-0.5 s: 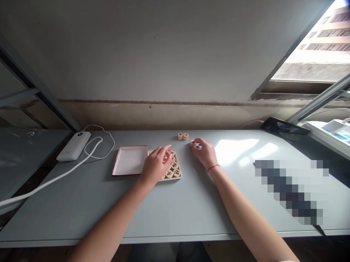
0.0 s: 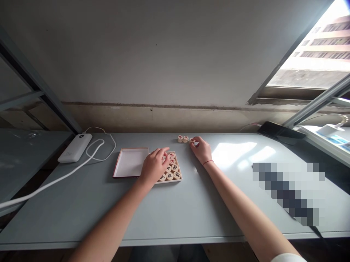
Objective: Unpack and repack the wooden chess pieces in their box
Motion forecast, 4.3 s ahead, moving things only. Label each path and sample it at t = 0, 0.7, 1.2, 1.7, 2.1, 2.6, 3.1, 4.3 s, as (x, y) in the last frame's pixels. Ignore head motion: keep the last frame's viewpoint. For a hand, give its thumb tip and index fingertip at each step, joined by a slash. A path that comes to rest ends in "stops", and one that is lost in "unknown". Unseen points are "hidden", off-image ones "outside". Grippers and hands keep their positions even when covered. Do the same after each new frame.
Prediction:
wooden chess piece, red character: hidden hidden hidden (171, 149) (171, 151) (172, 151) (172, 151) (196, 139)
left hand: (167, 156)/(170, 150) (163, 156)/(163, 161) (173, 154)/(171, 156) (172, 152)/(170, 150) (172, 153)/(172, 151) (172, 154)/(172, 152) (172, 153)/(171, 152) (165, 151)/(167, 149)
right hand: (193, 144)/(192, 142) (180, 153)/(178, 153) (178, 156)/(175, 154) (192, 146)/(190, 144) (198, 144)/(196, 144) (200, 149)/(192, 144) (201, 147)/(195, 144) (197, 142)/(195, 140)

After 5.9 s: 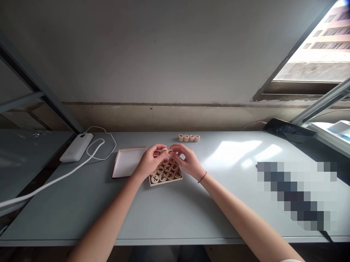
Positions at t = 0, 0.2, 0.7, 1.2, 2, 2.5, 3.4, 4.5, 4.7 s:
round wooden chess piece: (171, 151) (182, 145) (181, 147) (181, 150) (181, 145) stops
wooden chess piece, red character: (164, 151) (163, 148) (167, 154) (181, 147) (182, 142) stops
round wooden chess piece: hidden hidden hidden hidden hidden hidden (171, 151) (187, 145) (187, 145)
wooden chess piece, red character: hidden hidden hidden hidden hidden hidden (166, 151) (169, 153) (192, 140)
left hand: (169, 151)/(166, 149) (165, 149)/(164, 147) (167, 158)/(171, 152) (165, 155)/(167, 151) (163, 154)/(165, 155) (157, 159)/(156, 166) (167, 151)/(166, 152) (167, 156)/(169, 149) (163, 154)/(165, 151)
right hand: (172, 153)/(170, 150) (183, 145)/(183, 145) (167, 157)/(170, 153) (183, 151)/(180, 150) (182, 146)/(180, 143) (173, 152)/(170, 153) (171, 155)/(169, 152) (173, 153)/(172, 151) (190, 144)/(189, 143)

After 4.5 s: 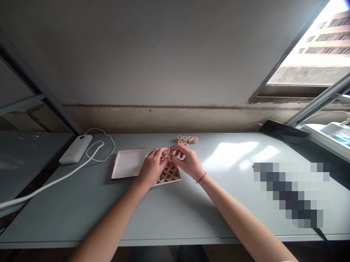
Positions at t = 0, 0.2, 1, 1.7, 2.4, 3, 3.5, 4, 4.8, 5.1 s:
wooden chess piece, red character: (167, 154) (190, 142) (185, 143) stops
round wooden chess piece: hidden hidden hidden hidden hidden hidden (178, 146) (184, 146) (192, 146) (192, 146)
wooden chess piece, red character: hidden hidden hidden hidden hidden hidden (164, 149) (166, 151) (192, 143) (192, 143)
left hand: (166, 157)/(168, 150) (162, 156)/(164, 153) (161, 159)/(164, 157) (162, 159)/(163, 159) (162, 159)/(164, 163) (165, 158)/(163, 160) (165, 152)/(163, 151) (166, 156)/(166, 150) (149, 159)/(151, 150) (146, 161)/(152, 151)
right hand: (172, 154)/(171, 152) (188, 145)/(187, 144) (178, 149)/(174, 149) (170, 157)/(169, 159) (170, 157)/(169, 161) (171, 154)/(169, 154) (180, 146)/(180, 144) (182, 145)/(182, 144) (193, 146)/(191, 147) (193, 148)/(191, 144)

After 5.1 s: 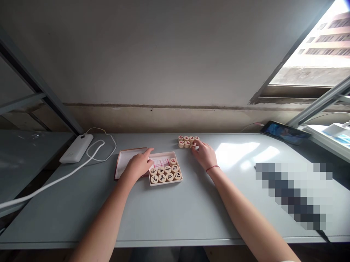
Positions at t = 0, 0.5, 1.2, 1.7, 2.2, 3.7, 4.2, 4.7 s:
round wooden chess piece: hidden hidden (175, 152) (202, 141) hidden (200, 147) stops
wooden chess piece, red character: hidden hidden (171, 152) (162, 145) (170, 154) (200, 143) stops
wooden chess piece, black character: (154, 172) (154, 172) (154, 172) (154, 172) (154, 172) (154, 172) (157, 170) (166, 151)
left hand: (148, 161)/(153, 151) (159, 154)/(161, 153) (173, 155)/(173, 155) (162, 149)/(162, 144) (173, 157)/(171, 151) (154, 161)/(154, 169) (155, 172)/(157, 169) (167, 154)/(166, 152)
right hand: (194, 148)/(192, 144) (179, 155)/(174, 157) (177, 154)/(173, 154) (204, 140)/(205, 139) (186, 145)/(185, 144) (176, 155)/(178, 163) (176, 158)/(177, 164) (174, 153)/(172, 156)

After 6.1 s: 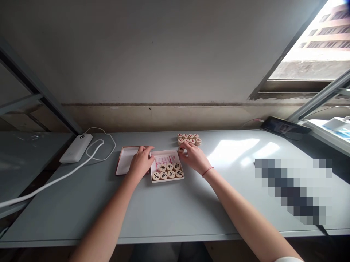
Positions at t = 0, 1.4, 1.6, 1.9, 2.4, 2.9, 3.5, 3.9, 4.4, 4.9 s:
round wooden chess piece: hidden hidden hidden (171, 151) (189, 147) stops
wooden chess piece, black character: (162, 168) (162, 166) (162, 156) (166, 152) (164, 148) (170, 154) (189, 147) stops
left hand: (151, 155)/(154, 149) (162, 164)/(161, 171) (165, 158)/(163, 161) (168, 152)/(167, 153) (165, 152)/(164, 146) (168, 157)/(171, 152) (152, 156)/(154, 150) (150, 156)/(155, 153) (150, 155)/(154, 150) (171, 165)/(169, 170)
right hand: (183, 153)/(180, 150) (174, 151)/(182, 161) (174, 151)/(174, 154) (172, 152)/(171, 150) (192, 145)/(194, 148) (171, 157)/(170, 155) (191, 149)/(189, 149) (189, 148)/(190, 148) (188, 149)/(188, 146) (176, 156)/(178, 164)

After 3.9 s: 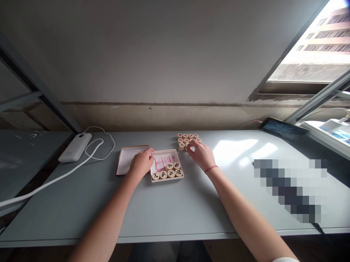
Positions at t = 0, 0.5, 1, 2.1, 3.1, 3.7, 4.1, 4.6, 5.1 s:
wooden chess piece, black character: (170, 166) (170, 166) (170, 166) (172, 153) (195, 147) stops
round wooden chess piece: hidden hidden hidden hidden hidden hidden hidden (179, 152) (201, 148)
wooden chess piece, black character: (177, 165) (177, 165) (177, 165) (177, 165) (177, 165) (177, 165) (179, 166) (174, 153) (167, 150)
left hand: (150, 156)/(154, 152) (150, 155)/(154, 150) (171, 164)/(169, 169) (172, 158)/(172, 150) (173, 162)/(175, 161) (175, 164)/(174, 168) (178, 167)/(176, 168) (173, 156)/(172, 156) (167, 154)/(170, 148)
right hand: (189, 147)/(190, 148) (188, 148)/(188, 146) (176, 156)/(178, 163) (187, 148)/(188, 149) (195, 150)/(194, 147) (177, 155)/(179, 163) (178, 155)/(179, 161) (182, 152)/(179, 150) (205, 147)/(204, 147)

